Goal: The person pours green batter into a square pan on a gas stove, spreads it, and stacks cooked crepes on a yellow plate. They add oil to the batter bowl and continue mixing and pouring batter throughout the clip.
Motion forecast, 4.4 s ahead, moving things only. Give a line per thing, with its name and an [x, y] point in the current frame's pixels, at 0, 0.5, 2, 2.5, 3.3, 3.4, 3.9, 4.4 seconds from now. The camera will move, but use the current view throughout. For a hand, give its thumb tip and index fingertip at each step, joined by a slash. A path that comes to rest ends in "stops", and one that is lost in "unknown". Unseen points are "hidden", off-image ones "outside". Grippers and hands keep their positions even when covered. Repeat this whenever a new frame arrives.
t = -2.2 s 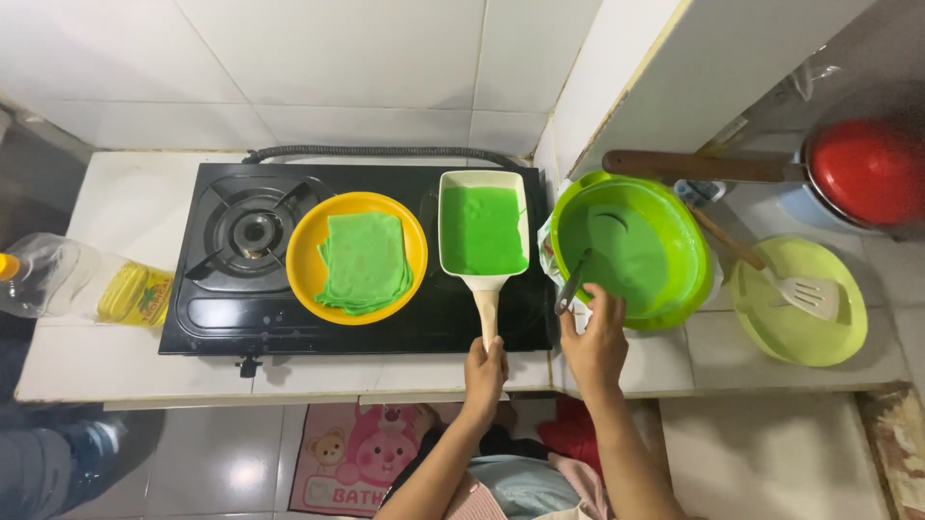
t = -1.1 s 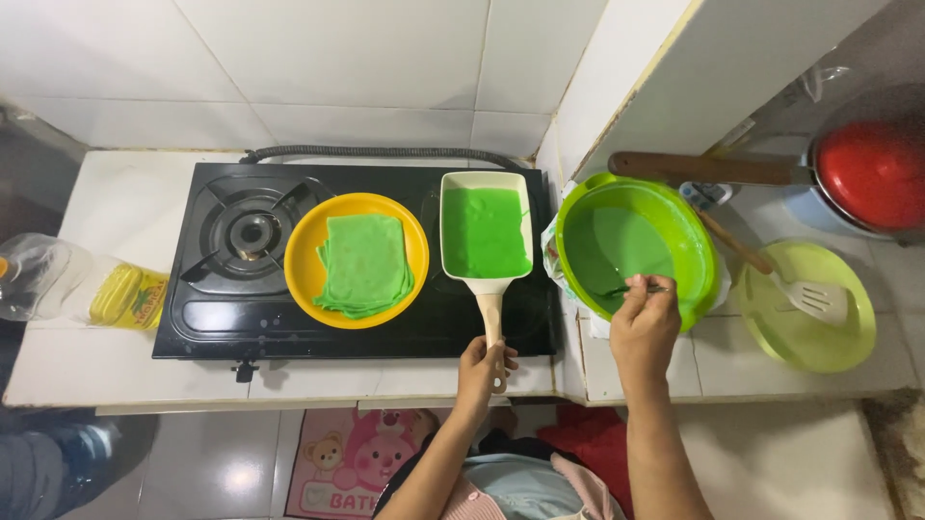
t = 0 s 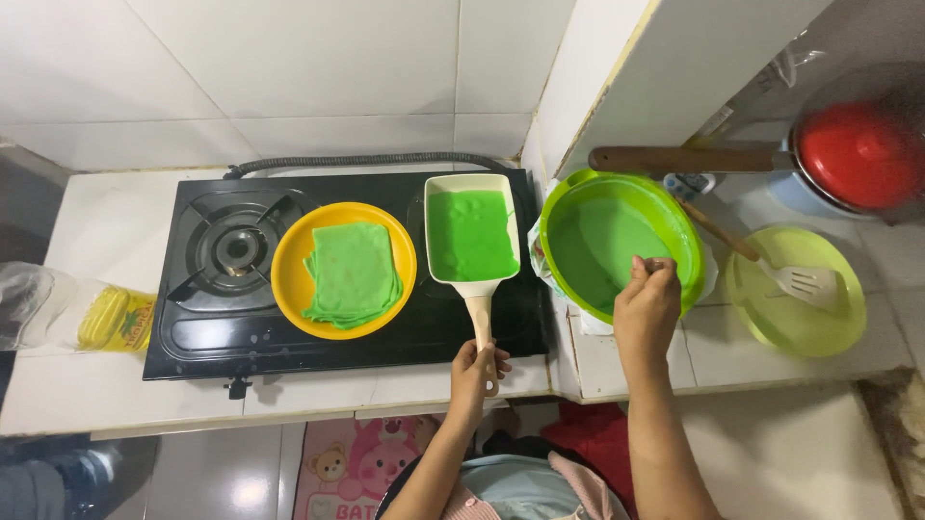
metal ladle: [645, 263] [597, 259] [641, 271] [607, 244] [635, 256] [625, 253] [626, 298] [641, 266]
left hand: [492, 346]/[496, 342] [492, 346]/[496, 342] [468, 352]/[475, 348] stops
right hand: [636, 259]/[644, 268] [638, 250]/[630, 253] [641, 266]/[641, 275] [641, 242]/[634, 245] [641, 248]/[641, 251] [634, 248]/[631, 249] [652, 276]/[644, 284] [637, 273]/[635, 273]

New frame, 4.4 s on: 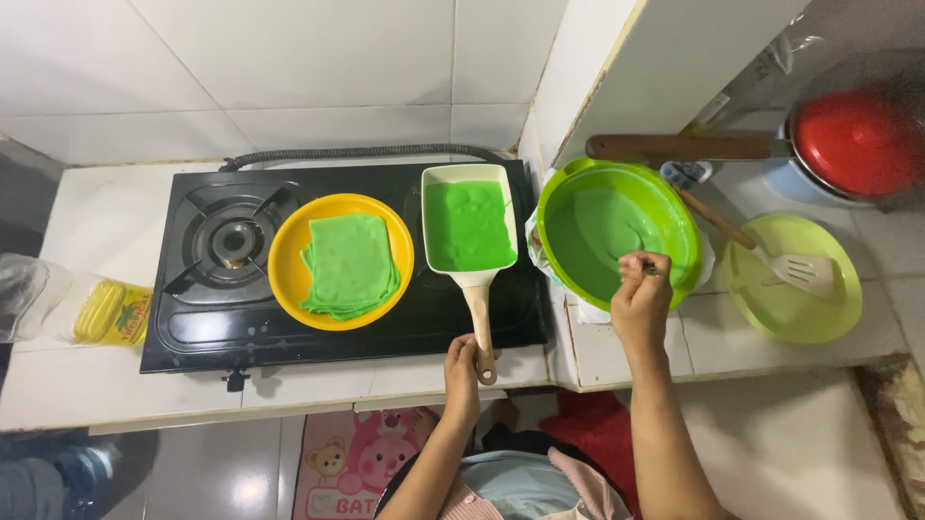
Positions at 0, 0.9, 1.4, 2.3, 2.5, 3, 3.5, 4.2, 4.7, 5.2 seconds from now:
metal ladle: [640, 253] [591, 288] [591, 287] [594, 282] [594, 282] [594, 282] [605, 276] [622, 273] [602, 277] [599, 269]
right hand: [637, 260]/[635, 260] [592, 304]/[583, 280] [591, 310]/[579, 285] [604, 303]/[593, 292] [611, 300]/[590, 297] [588, 318]/[568, 296] [613, 281]/[605, 275] [646, 264]/[640, 264] [622, 277]/[615, 274] [629, 273]/[621, 269]

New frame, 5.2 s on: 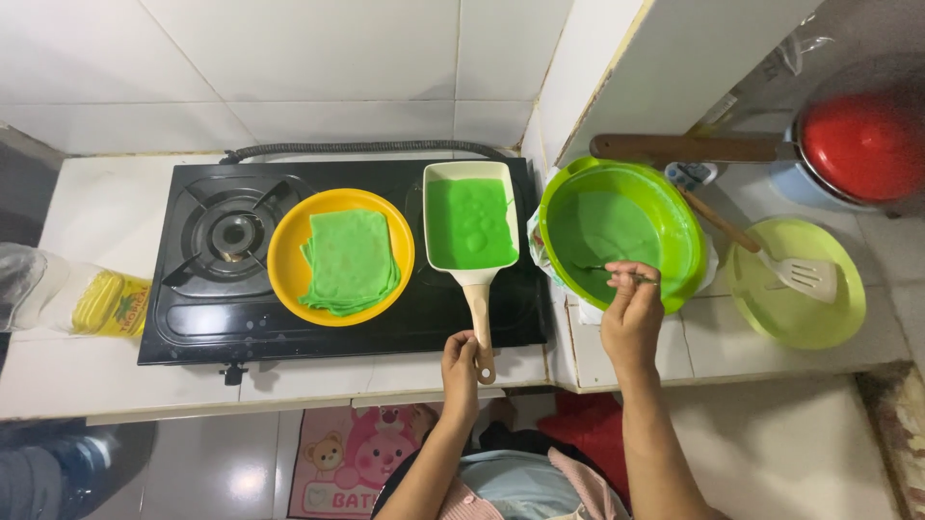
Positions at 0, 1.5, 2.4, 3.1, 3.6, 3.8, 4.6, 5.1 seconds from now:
metal ladle: [600, 269] [597, 284] [581, 280] stops
clear plastic oil bottle: [68, 295] [68, 295] [68, 295] [68, 295] [68, 295] [68, 295] [83, 278] [214, 243]
yellow bottle cap: hidden hidden outside outside outside outside [48, 229] [188, 202]
left hand: [471, 341]/[475, 336] [462, 341]/[465, 339] [472, 339]/[473, 335] [302, 322]/[299, 319] [142, 326]/[130, 326] [107, 321]/[32, 333] [111, 281]/[35, 268] [234, 266]/[198, 204]
right hand: [630, 273]/[621, 269] [602, 308]/[591, 278] [522, 317]/[510, 311] [309, 296]/[298, 294] [119, 292]/[109, 293] [92, 291]/[81, 291] [121, 258]/[114, 245] [227, 208]/[265, 207]

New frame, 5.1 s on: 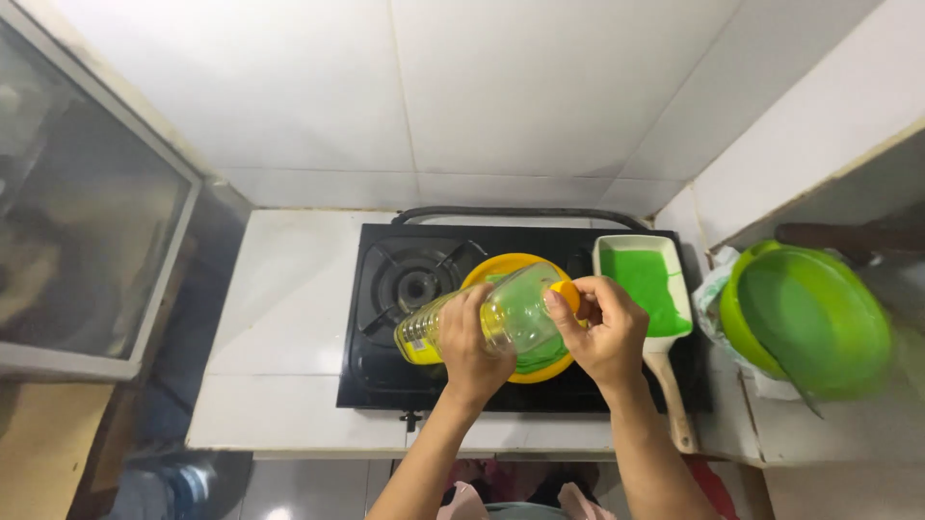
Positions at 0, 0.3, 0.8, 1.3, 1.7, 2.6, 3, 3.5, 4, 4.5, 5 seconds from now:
clear plastic oil bottle: [480, 313] [589, 315] [726, 311] [760, 310] [727, 306] [687, 298] [681, 297] [679, 296] [682, 299] [679, 299] [692, 301]
yellow bottle cap: [564, 296] [740, 313] outside outside outside outside outside outside outside outside outside
left hand: [492, 334]/[490, 283] [598, 338]/[627, 277] [730, 334]/[785, 278] [766, 336]/[823, 277] [742, 324]/[786, 270] [718, 318]/[754, 271] [719, 320]/[752, 273] [719, 314]/[750, 273] [720, 311]/[750, 277] [720, 311]/[750, 276] [724, 318]/[757, 273]
right hand: [544, 293]/[566, 291] [698, 318]/[707, 298] [910, 344]/[901, 317] outside outside [908, 343]/[922, 316] [906, 341]/[920, 315] [909, 341]/[924, 315] [902, 342]/[916, 316] [905, 343]/[917, 317] [892, 340]/[901, 314]

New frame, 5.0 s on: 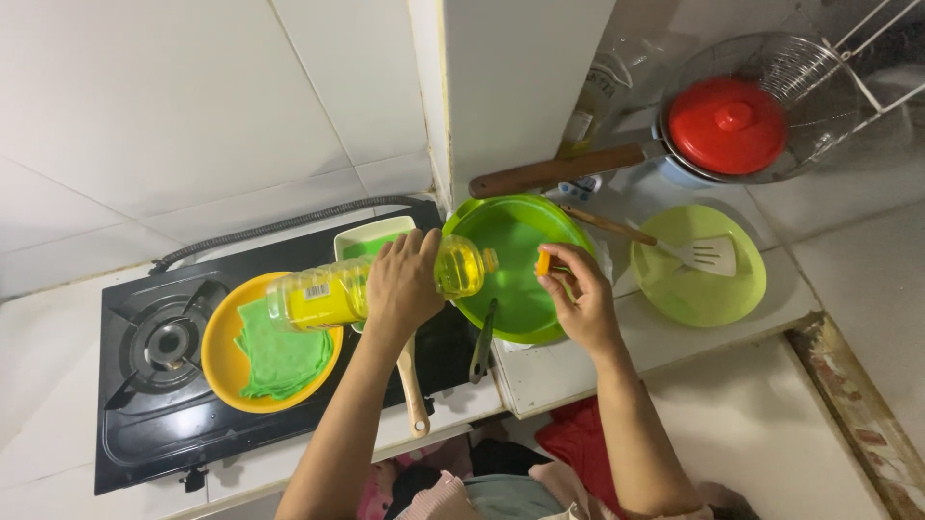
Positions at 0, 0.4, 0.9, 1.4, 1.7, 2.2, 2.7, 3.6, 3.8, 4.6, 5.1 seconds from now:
clear plastic oil bottle: [379, 285] [363, 296] [256, 355] [138, 431] [163, 433] [280, 358] [208, 377] [120, 423] [90, 437] outside outside
yellow bottle cap: [543, 263] [461, 273] [289, 338] [45, 430] [185, 324] [191, 328] [198, 333] [103, 379] outside outside outside
left hand: [420, 291]/[436, 238] [400, 307]/[410, 245] [297, 364]/[305, 292] [215, 426]/[170, 358] [224, 430]/[170, 367] [325, 385]/[233, 331] [276, 375]/[203, 319] [200, 407]/[146, 355] [176, 423]/[113, 368] [39, 421]/outside [52, 432]/outside
right hand: [543, 275]/[543, 248] [483, 283]/[477, 254] [356, 321]/[346, 293] [216, 369]/[182, 371] [261, 299]/[261, 269] [339, 290]/[336, 292] [288, 314]/[278, 281] [198, 357]/[200, 332] [153, 386]/[132, 369] [123, 337]/[148, 389] [152, 376]/[166, 397]

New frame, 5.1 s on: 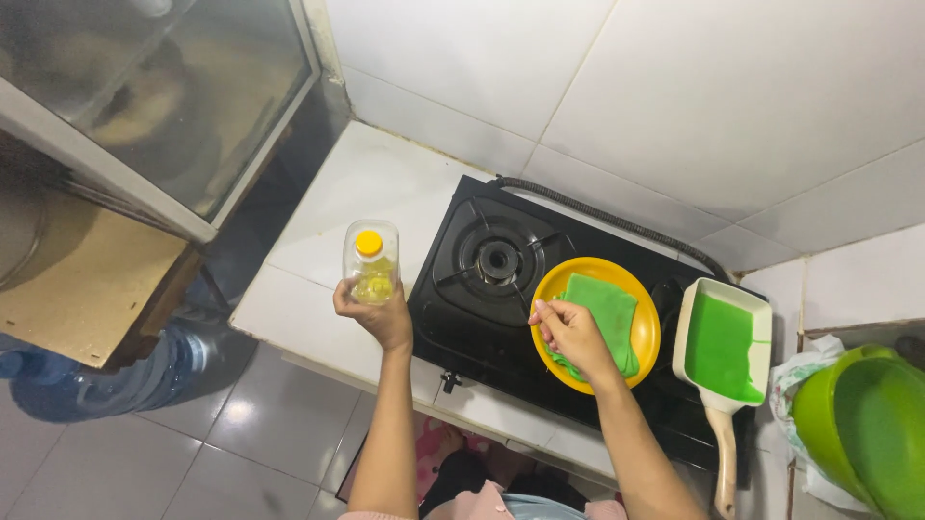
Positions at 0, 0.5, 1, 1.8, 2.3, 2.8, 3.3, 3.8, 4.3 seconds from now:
metal ladle: [864, 494] [864, 494] [864, 494] [857, 477] [853, 468] [891, 473] [888, 477] [902, 481] outside
left hand: [400, 276]/[343, 283] [409, 294]/[359, 291] [509, 333]/[456, 305] [772, 459]/[757, 414] [806, 461]/[791, 420] [801, 468]/[787, 427] [792, 472]/[779, 432] [791, 475]/[779, 435] [777, 475]/[767, 435]
right hand: [538, 302]/[531, 323] [545, 307]/[537, 327] [563, 325]/[555, 341] [877, 469]/[862, 470] [846, 504]/[839, 466] outside/[901, 476] outside/[897, 478] outside/[916, 486] outside

